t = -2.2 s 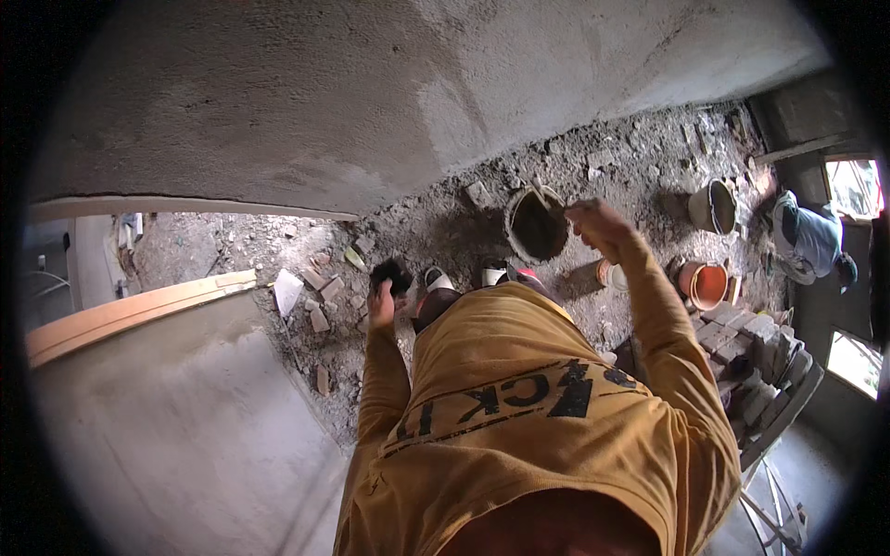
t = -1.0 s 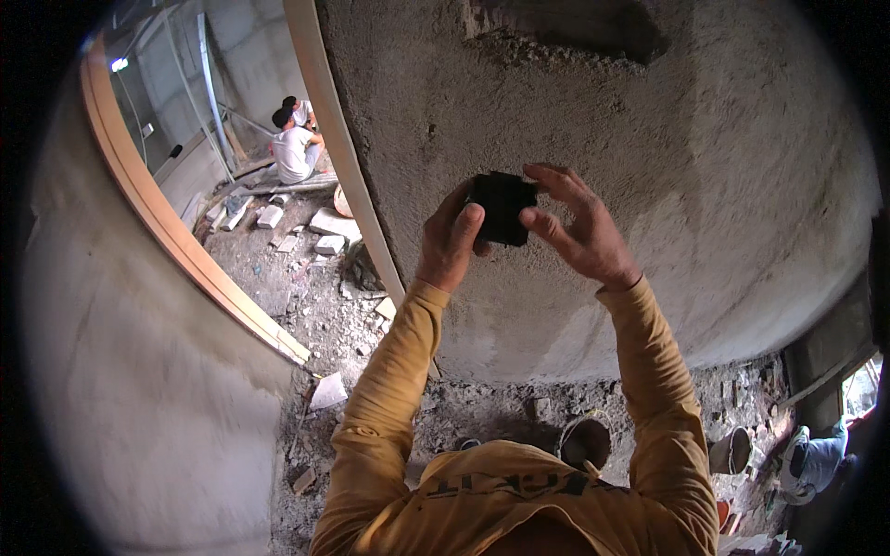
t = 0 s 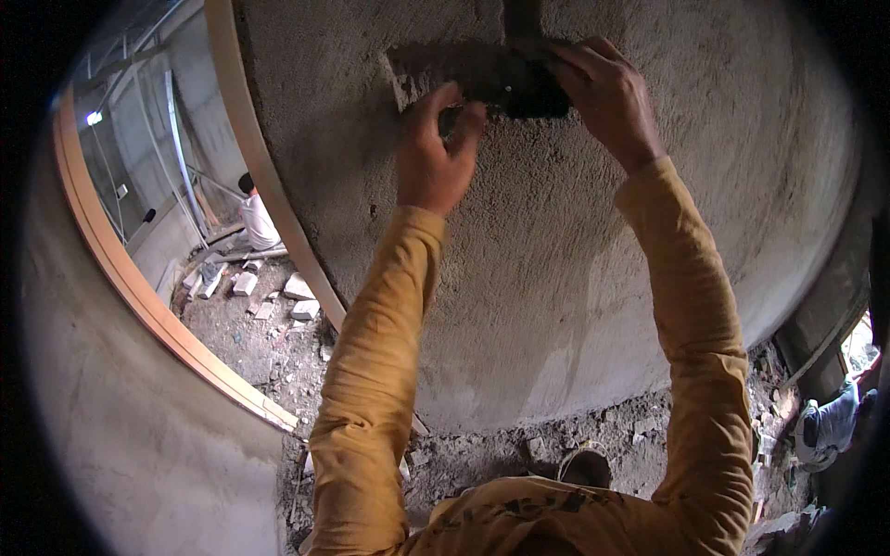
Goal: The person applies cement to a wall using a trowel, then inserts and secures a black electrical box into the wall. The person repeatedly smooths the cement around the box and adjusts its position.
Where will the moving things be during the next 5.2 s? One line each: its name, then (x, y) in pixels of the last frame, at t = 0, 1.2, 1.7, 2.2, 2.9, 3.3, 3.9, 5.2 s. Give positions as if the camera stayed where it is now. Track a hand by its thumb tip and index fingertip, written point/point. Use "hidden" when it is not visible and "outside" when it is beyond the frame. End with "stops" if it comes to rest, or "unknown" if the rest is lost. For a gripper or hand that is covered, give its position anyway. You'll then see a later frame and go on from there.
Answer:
black electrical box: (534, 88) (483, 106) (451, 78) (437, 80) (434, 82) (428, 83) stops
left hand: (485, 111)/(454, 88) (456, 89)/(442, 55) (358, 74)/(359, 50) (388, 101)/(386, 66) (413, 94)/(396, 89) (415, 96)/(399, 74) (420, 116)/(400, 63) (412, 118)/(399, 69)
right hand: (560, 66)/(556, 47) (510, 111)/(514, 108) (470, 78)/(489, 99) (465, 87)/(473, 96) (463, 82)/(474, 84) (454, 80)/(466, 80) (455, 87)/(469, 90) (452, 87)/(464, 89)

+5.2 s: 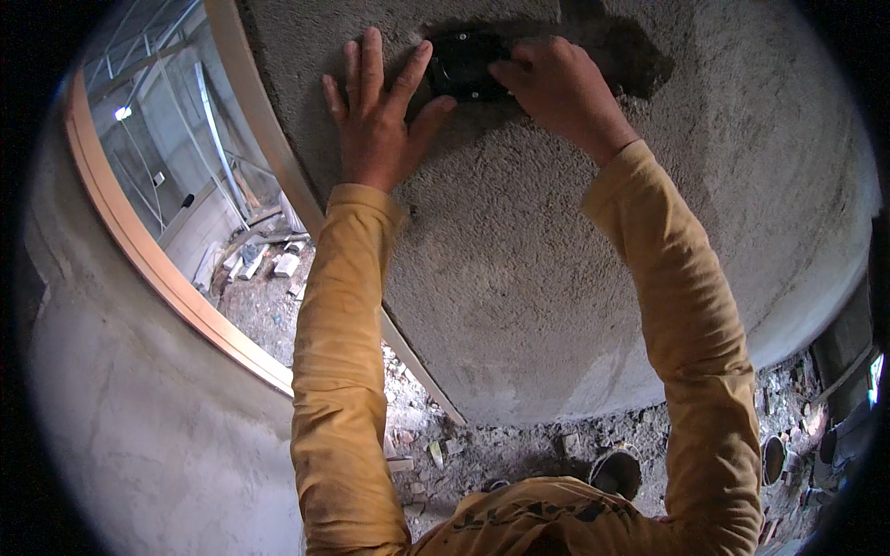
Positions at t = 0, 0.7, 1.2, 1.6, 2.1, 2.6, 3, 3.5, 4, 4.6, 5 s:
black electrical box: (467, 67) (466, 67) (464, 68) (476, 69) (492, 67) (509, 70) (501, 66) (491, 65) (506, 66) (515, 67) (548, 69)
left hand: (456, 105)/(437, 50) (449, 101)/(431, 48) (451, 107)/(432, 50) (458, 104)/(441, 47) (475, 104)/(453, 45) (515, 107)/(478, 33) (471, 102)/(453, 39) (465, 102)/(443, 38) (420, 88)/(390, 35) (406, 84)/(388, 38) (412, 85)/(407, 57)
right hand: (501, 70)/(515, 71) (499, 73)/(515, 73) (499, 70)/(513, 66) (506, 65)/(520, 65) (521, 64)/(536, 67) (522, 65)/(540, 74) (524, 62)/(539, 72) (516, 61)/(532, 71) (534, 62)/(540, 66) (548, 62)/(557, 77) (582, 74)/(583, 88)

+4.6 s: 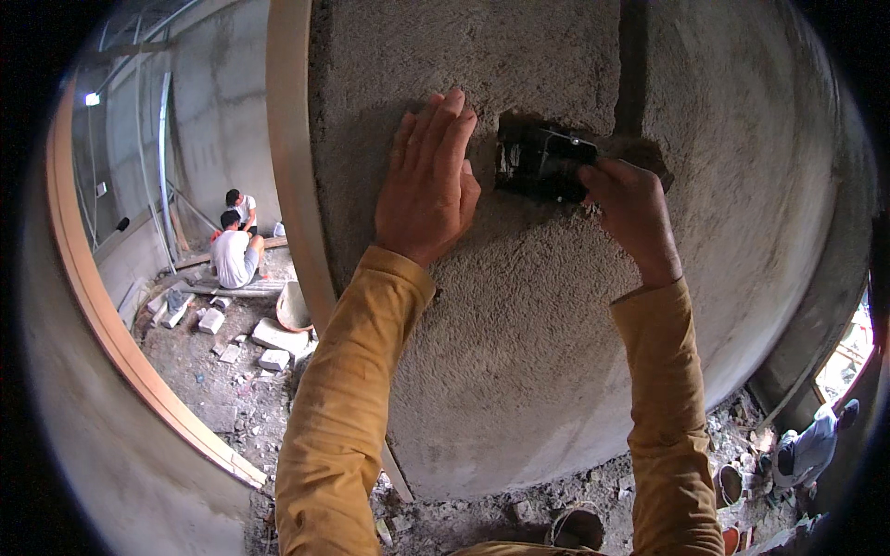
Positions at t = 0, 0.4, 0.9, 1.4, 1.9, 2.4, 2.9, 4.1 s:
black electrical box: (552, 165) (578, 173) (537, 360) outside outside (467, 540) outside outside
left hand: (463, 161)/(472, 110) (465, 163)/(477, 135) (532, 395)/(505, 319) (497, 545)/(479, 541) outside (487, 533)/(462, 520) outside/(548, 552) outside
right hand: (587, 169)/(584, 180) (610, 183)/(603, 193) (563, 378)/(570, 374) (581, 553)/outside outside unknown

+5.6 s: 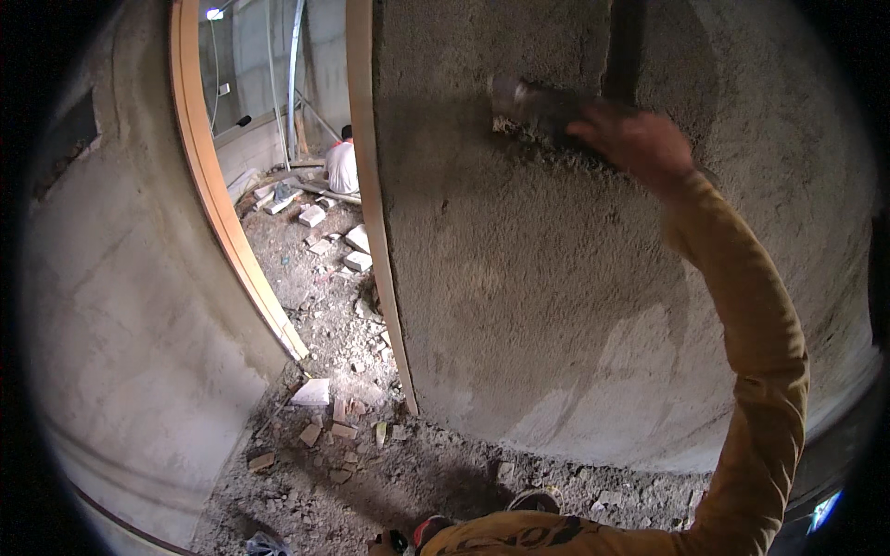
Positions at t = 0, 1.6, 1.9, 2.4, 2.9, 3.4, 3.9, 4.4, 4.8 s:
black electrical box: (396, 541) (391, 534) (393, 534) (392, 531) (389, 530) (393, 535) (400, 530) (385, 517) (385, 519)
metal chipping hammer: (556, 108) (552, 113) (548, 110) (566, 103) (547, 108) (547, 109) (584, 116) (565, 113) (564, 121)
left hand: (396, 527)/(381, 529) (390, 531)/(373, 530) (395, 535)/(372, 525) (389, 525)/(374, 532) (389, 527)/(372, 525) (392, 536)/(376, 528) (410, 522)/(399, 522) (412, 524)/(394, 520) (404, 520)/(387, 518)
right hand: (591, 140)/(586, 109) (573, 128)/(586, 101) (573, 135)/(585, 103) (577, 117)/(597, 99) (576, 130)/(590, 107) (567, 134)/(588, 112) (602, 151)/(618, 122) (573, 131)/(605, 121) (570, 147)/(609, 143)

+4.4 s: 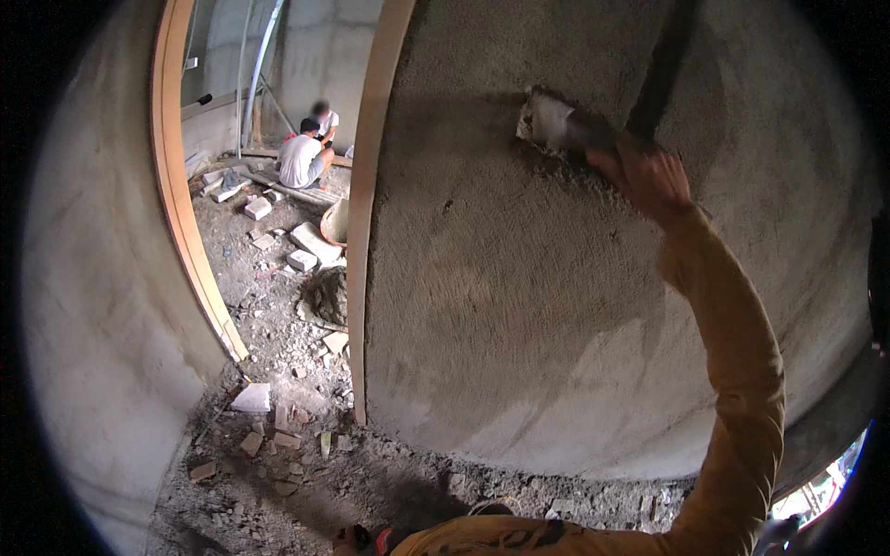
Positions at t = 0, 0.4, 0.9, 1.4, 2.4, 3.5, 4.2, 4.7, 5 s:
black electrical box: (359, 537) (356, 538) (350, 534) (355, 548) (349, 542) (544, 125) (538, 122) (549, 123) (554, 123)
metal chipping hammer: (581, 135) (579, 142) (595, 138) (601, 134) (585, 125) (536, 503) (525, 494) (518, 502) (518, 502)
left hand: (389, 542)/(369, 539) (376, 538)/(357, 537) (346, 524)/(334, 532) (352, 538)/(338, 545) (337, 527)/(334, 533) (524, 101)/(510, 88) (524, 103)/(509, 86) (558, 134)/(514, 83) (557, 132)/(518, 86)
right hand: (594, 154)/(620, 149) (590, 168)/(619, 170) (608, 153)/(627, 157) (614, 149)/(625, 154) (601, 140)/(616, 148) (538, 511)/(531, 524) (530, 500)/(521, 512) (514, 518)/(518, 510) (514, 518)/(517, 511)

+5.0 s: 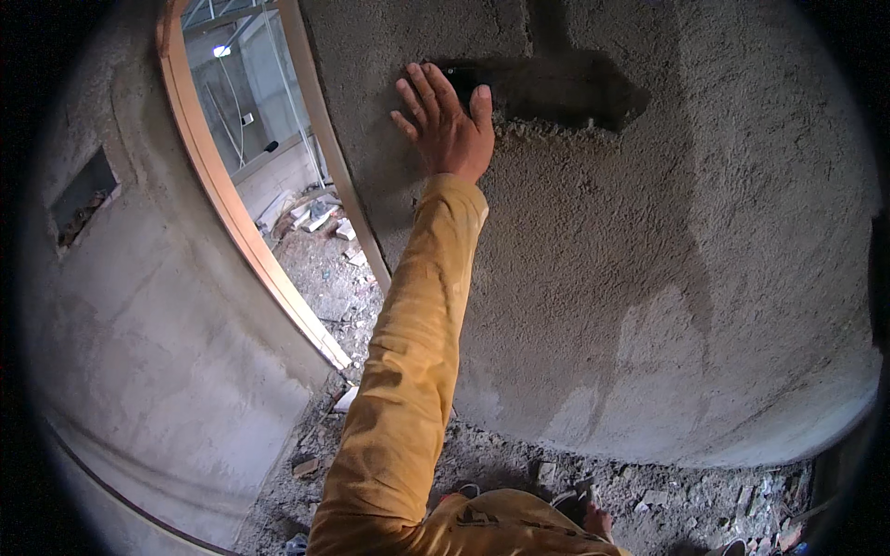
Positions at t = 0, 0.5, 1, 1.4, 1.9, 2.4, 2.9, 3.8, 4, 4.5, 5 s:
black electrical box: (463, 86) (461, 93) (461, 93) (461, 93) (472, 93) (482, 90) (452, 91) (472, 92) (466, 93) (478, 93) (471, 92)
metal chipping hammer: (592, 495) (587, 509) (572, 497) (657, 329) (501, 39) (507, 40) (640, 146) (612, 142) (525, 53) (502, 48) (489, 54)
left hand: (482, 92)/(427, 67) (432, 100)/(423, 63) (460, 121)/(449, 64) (458, 90)/(450, 63) (464, 71)/(454, 62) (461, 71)/(455, 59) (392, 92)/(380, 73) (469, 74)/(459, 60) (463, 72)/(456, 59) (466, 71)/(459, 64) (459, 76)/(452, 63)
right hand: (586, 512)/(590, 505) (583, 518)/(585, 527) (559, 505)/(562, 515) (610, 336)/(617, 345) (487, 80)/(530, 79) (502, 80)/(531, 71) (586, 173)/(608, 182) (568, 167)/(591, 171) (515, 91)/(549, 85) (505, 83)/(535, 71) (501, 79)/(522, 69)

